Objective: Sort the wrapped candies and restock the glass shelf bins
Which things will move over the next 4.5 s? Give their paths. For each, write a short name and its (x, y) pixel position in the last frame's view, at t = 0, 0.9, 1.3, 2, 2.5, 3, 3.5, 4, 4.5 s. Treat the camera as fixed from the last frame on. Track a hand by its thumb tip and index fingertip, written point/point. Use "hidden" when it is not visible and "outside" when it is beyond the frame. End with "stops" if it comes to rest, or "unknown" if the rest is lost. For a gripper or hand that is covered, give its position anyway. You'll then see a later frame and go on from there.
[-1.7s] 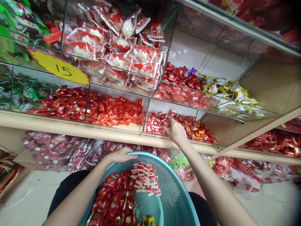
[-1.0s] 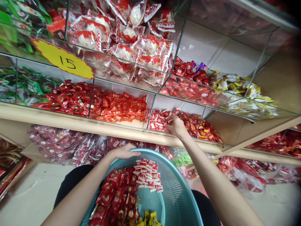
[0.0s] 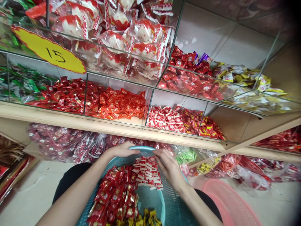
teal plastic basket: (142, 195) (141, 195) (142, 195) (141, 195) (142, 195) (142, 193) (144, 190) (144, 188) (144, 193)
right hand: (158, 159)/(151, 153) (148, 164)/(140, 158) (145, 166)/(141, 158) (142, 162)/(139, 154) (143, 167)/(142, 167) (145, 162)/(145, 159) (170, 117)/(171, 115) (173, 121)/(173, 115) (172, 127)/(174, 125)

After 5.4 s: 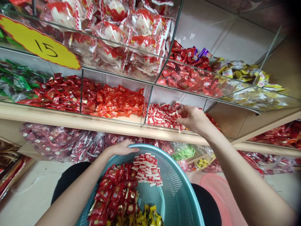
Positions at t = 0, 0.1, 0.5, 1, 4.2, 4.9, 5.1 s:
teal plastic basket: (142, 193) (142, 193) (141, 192) (141, 194) (121, 203) (144, 217) (144, 215)
handful of small red-and-white candies: (181, 114) (181, 113) (182, 120) (152, 180) hidden hidden hidden
small red-and-white wrapped candy: (180, 128) (176, 134) hidden hidden hidden hidden hidden
left hand: (139, 150)/(134, 153) (139, 150)/(134, 154) (139, 150)/(133, 153) (140, 150)/(133, 153) (99, 172)/(102, 168) (130, 167)/(128, 166) (130, 166)/(127, 165)
right hand: (177, 119)/(177, 115) (178, 117)/(177, 113) (177, 124)/(178, 118) (156, 186)/(151, 179) (167, 175)/(168, 177) (142, 201)/(138, 190) (141, 203)/(141, 188)

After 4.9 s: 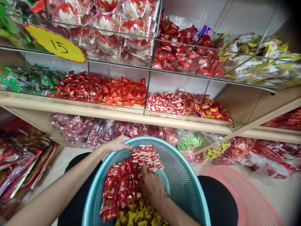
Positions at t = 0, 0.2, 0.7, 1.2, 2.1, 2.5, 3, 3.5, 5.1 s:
teal plastic basket: (146, 188) (146, 187) (145, 184) (145, 185) (145, 184) (144, 184) (144, 186) (144, 186) (149, 144)
left hand: (134, 149)/(132, 149) (134, 148)/(132, 148) (133, 147)/(131, 148) (132, 147)/(132, 148) (133, 147)/(132, 148) (133, 147)/(131, 147) (133, 147)/(131, 147) (134, 147)/(132, 147) (183, 93)/(176, 94)
right hand: (146, 179)/(142, 170) (144, 181)/(145, 169) (153, 184)/(148, 173) (152, 181)/(149, 171) (146, 178)/(147, 177) (145, 174)/(145, 173) (152, 180)/(149, 174) (149, 175)/(146, 170) (168, 143)/(166, 140)

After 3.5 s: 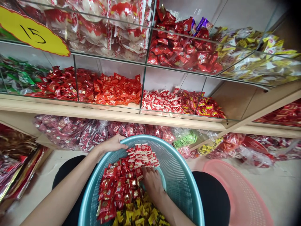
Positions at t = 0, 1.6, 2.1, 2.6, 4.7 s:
teal plastic basket: (142, 188) (146, 143) (145, 143) (145, 142) (145, 158)
left hand: (130, 148)/(128, 148) (179, 91)/(173, 92) (180, 101)/(172, 101) (185, 95)/(181, 96) (144, 132)/(140, 138)
right hand: (147, 175)/(143, 171) (165, 142)/(163, 139) (165, 143)/(163, 137) (163, 143)/(161, 136) unknown

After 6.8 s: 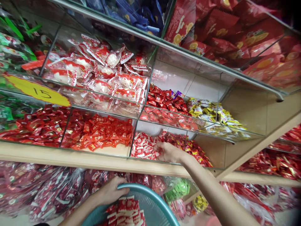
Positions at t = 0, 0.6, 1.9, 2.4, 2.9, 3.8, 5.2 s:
teal plastic basket: (132, 210) (130, 211) (129, 223) (127, 225) (127, 225) outside outside
right hand: (160, 159)/(156, 153) (159, 154)/(157, 148) (148, 150)/(150, 144) (141, 146)/(145, 141) (140, 144)/(143, 141) (141, 147)/(145, 148) outside

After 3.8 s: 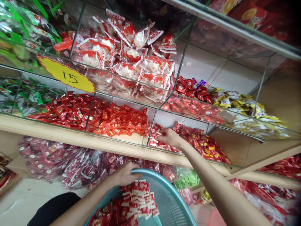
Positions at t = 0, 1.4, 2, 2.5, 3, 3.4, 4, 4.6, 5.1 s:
teal plastic basket: (142, 203) outside outside outside outside outside (139, 223) (140, 213) (140, 213)
right hand: (156, 137)/(160, 138) outside/(140, 217) outside/(147, 214) outside outside (142, 224)/outside (169, 153)/(170, 156) (161, 145)/(163, 140) (156, 136)/(159, 136)

